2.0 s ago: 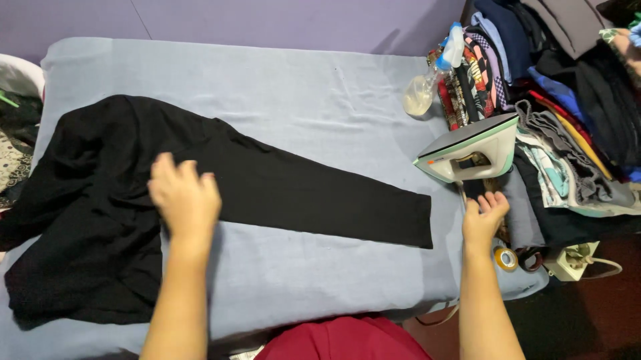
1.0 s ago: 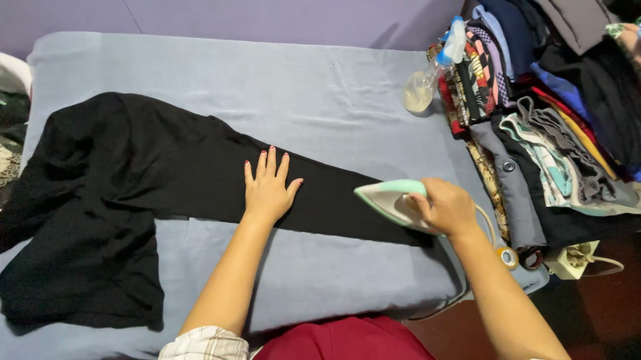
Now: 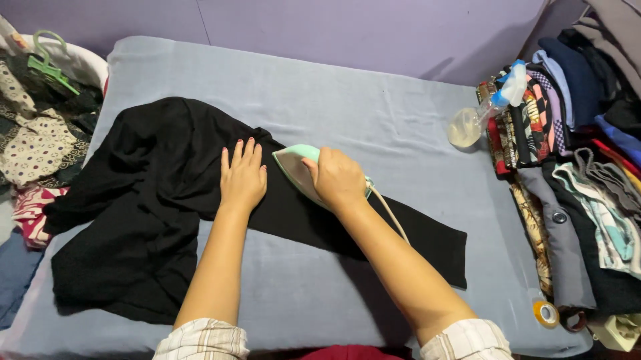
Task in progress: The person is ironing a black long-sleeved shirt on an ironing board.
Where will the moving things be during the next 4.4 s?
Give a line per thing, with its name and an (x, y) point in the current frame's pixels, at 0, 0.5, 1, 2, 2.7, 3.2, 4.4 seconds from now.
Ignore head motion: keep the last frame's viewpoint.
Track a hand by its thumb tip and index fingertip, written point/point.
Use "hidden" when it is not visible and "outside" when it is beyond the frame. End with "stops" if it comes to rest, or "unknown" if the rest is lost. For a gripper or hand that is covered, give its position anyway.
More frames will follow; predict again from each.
black long-sleeved shirt: (190, 190) (190, 190) (190, 190) (184, 193) (170, 179) (164, 173) (168, 178)
white and mint green iron: (311, 174) (355, 198) (444, 257) (299, 176) (248, 173) (222, 195) (333, 205)
left hand: (264, 167)/(257, 146) (267, 167)/(255, 144) (268, 168)/(256, 144) (206, 201)/(187, 207) (163, 188)/(154, 189) (167, 182)/(156, 189) (187, 188)/(168, 197)
right hand: (304, 160)/(325, 162) (356, 184)/(376, 187) (457, 254)/(468, 240) (293, 161)/(314, 161) (240, 165)/(266, 159) (211, 186)/(238, 178) (333, 193)/(356, 196)

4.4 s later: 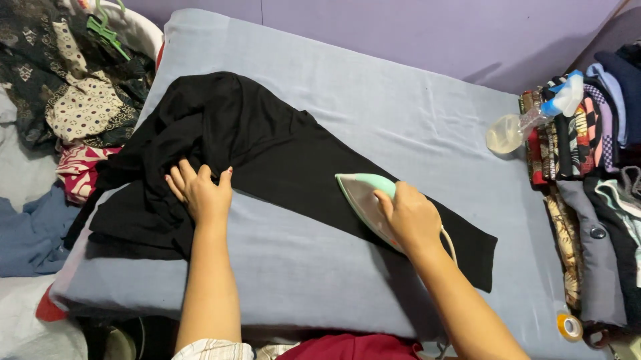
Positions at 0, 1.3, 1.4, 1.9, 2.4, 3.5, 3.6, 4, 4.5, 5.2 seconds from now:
black long-sleeved shirt: (215, 158) (225, 155) (223, 155) (222, 155) (224, 153) (236, 158) (236, 158) (236, 158) (236, 158) (249, 149)
white and mint green iron: (375, 205) (490, 289) (491, 278) (466, 243) (511, 255) (498, 302) (487, 294) (482, 242) (517, 183) (500, 91)
left hand: (232, 170)/(213, 176) (225, 169)/(209, 176) (225, 169)/(208, 176) (221, 168)/(208, 176) (221, 169)/(210, 174) (368, 198)/(347, 165) (368, 198)/(347, 166) (365, 197)/(344, 165) (345, 198)/(322, 171) (249, 138)/(218, 139)
right hand: (376, 193)/(399, 200) (500, 278)/(519, 281) (498, 268)/(517, 271) (467, 229)/(488, 233) (518, 240)/(539, 249) (494, 295)/(515, 293) (482, 286)/(505, 289) (479, 224)/(499, 233) (535, 170)/(545, 179) (496, 108)/(515, 107)

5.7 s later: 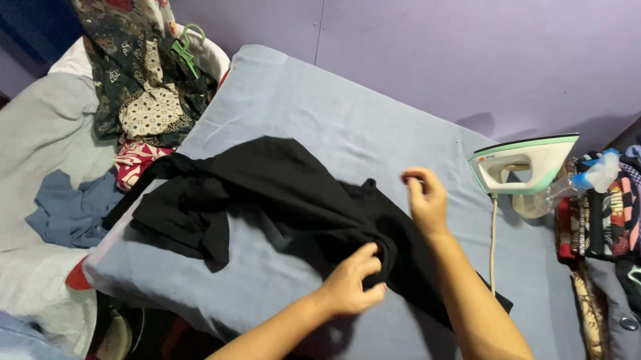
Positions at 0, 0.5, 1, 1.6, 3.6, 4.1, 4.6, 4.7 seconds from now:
black long-sleeved shirt: (306, 205) (282, 212) (419, 238) (428, 283) (382, 152) (404, 152) (320, 149) (309, 169)
left hand: (383, 289)/(371, 278) (355, 328)/(346, 317) (329, 280)/(322, 269) (215, 199)/(179, 182) unknown
right hand: (412, 179)/(407, 174) (269, 152)/(265, 152) (616, 255)/(584, 237) (567, 298)/(576, 304) outside outside (602, 271)/(579, 243) (497, 296)/(480, 279)

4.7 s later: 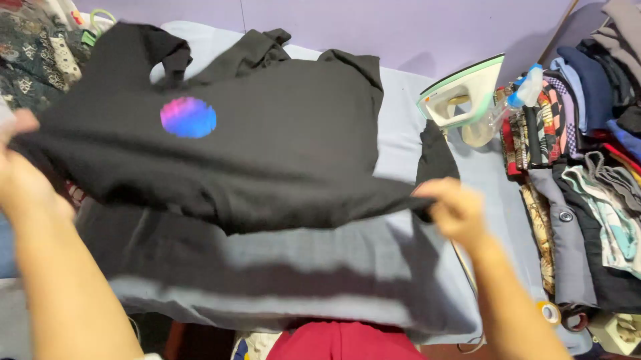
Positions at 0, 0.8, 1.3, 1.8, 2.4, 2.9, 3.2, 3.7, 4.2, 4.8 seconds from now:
black long-sleeved shirt: (245, 140) (247, 164) (250, 166) (247, 122) (241, 122) (242, 122) (243, 126) (234, 130) (229, 144) (238, 142)
left hand: (27, 128)/(40, 127) (237, 235)/(211, 210) (258, 246)/(266, 233) (253, 163)/(240, 148) (167, 211)/(134, 211) (227, 164)/(209, 127) (244, 173)/(215, 128) (162, 147)/(154, 142) (187, 180)/(178, 173) (288, 172)/(278, 147)
right hand: (441, 206)/(423, 195) (412, 207)/(417, 202) (411, 182)/(420, 178) (409, 165)/(415, 156) (380, 304)/(377, 294) (425, 180)/(424, 167) (476, 178)/(483, 175) (464, 226)/(455, 222) (418, 239)/(420, 227) (405, 277)/(412, 267)

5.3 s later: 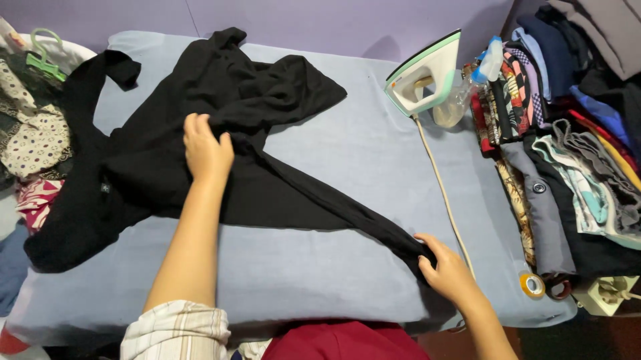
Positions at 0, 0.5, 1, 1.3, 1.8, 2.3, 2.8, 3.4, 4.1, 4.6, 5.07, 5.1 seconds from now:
black long-sleeved shirt: (205, 150) (204, 150) (211, 151) (214, 145) (207, 146) (201, 167) (199, 165) (188, 162) stops
clear spray bottle with blue and white nozzle: (464, 90) (464, 90) (464, 90) (464, 90) (464, 90) (464, 90) (464, 90) (464, 90) (464, 90) (467, 120) (366, 234) (361, 236)
left hand: (222, 136)/(212, 120) (262, 164)/(264, 159) (243, 133)/(243, 130) (275, 152)/(270, 130) (192, 201)/(191, 183) (142, 239)/(147, 235) (215, 199)/(212, 199) (318, 217)/(301, 186) (379, 251)/(368, 212) (259, 228)/(232, 206) (139, 219)/(126, 229) (141, 219)/(131, 229)
right hand: (421, 259)/(418, 240) (411, 248)/(412, 241) (459, 251)/(454, 238) (459, 209)/(466, 199) (434, 220)/(432, 206) (454, 257)/(448, 247) (433, 220)/(431, 208) (382, 230)/(387, 214) (456, 103)/(471, 93) (475, 112)/(491, 86) (350, 240)/(349, 215) (344, 243)/(343, 219)

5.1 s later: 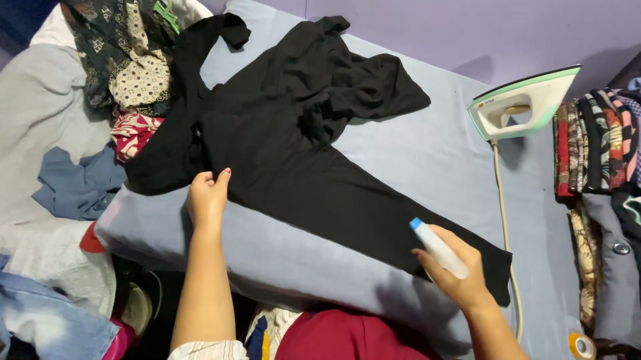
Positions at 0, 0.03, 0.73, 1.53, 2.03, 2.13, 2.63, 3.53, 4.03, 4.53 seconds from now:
white and mint green iron: (521, 106) (521, 106) (521, 106) (521, 106) (521, 106) (521, 106) (530, 105) (359, 187) (341, 179) (300, 179)
clear spray bottle with blue and white nozzle: (441, 252) (434, 252) (431, 271) (578, 288) (582, 133) (580, 131) (578, 123) stops
left hand: (226, 172)/(211, 177) (226, 172)/(214, 178) (214, 171)/(206, 163) (211, 177)/(210, 176) (205, 183)/(194, 182) (205, 184)/(195, 183) (206, 181)/(199, 181) (205, 167)/(204, 168) (209, 173)/(200, 164) (208, 169)/(200, 162)
right hand: (420, 252)/(425, 228) (412, 253)/(418, 230) (406, 271)/(415, 255) (578, 271)/(598, 247) (599, 121)/(630, 107) (593, 126)/(630, 110) (535, 126)/(550, 115) (366, 180)/(377, 166) (350, 171)/(356, 156) (304, 174)/(311, 157)

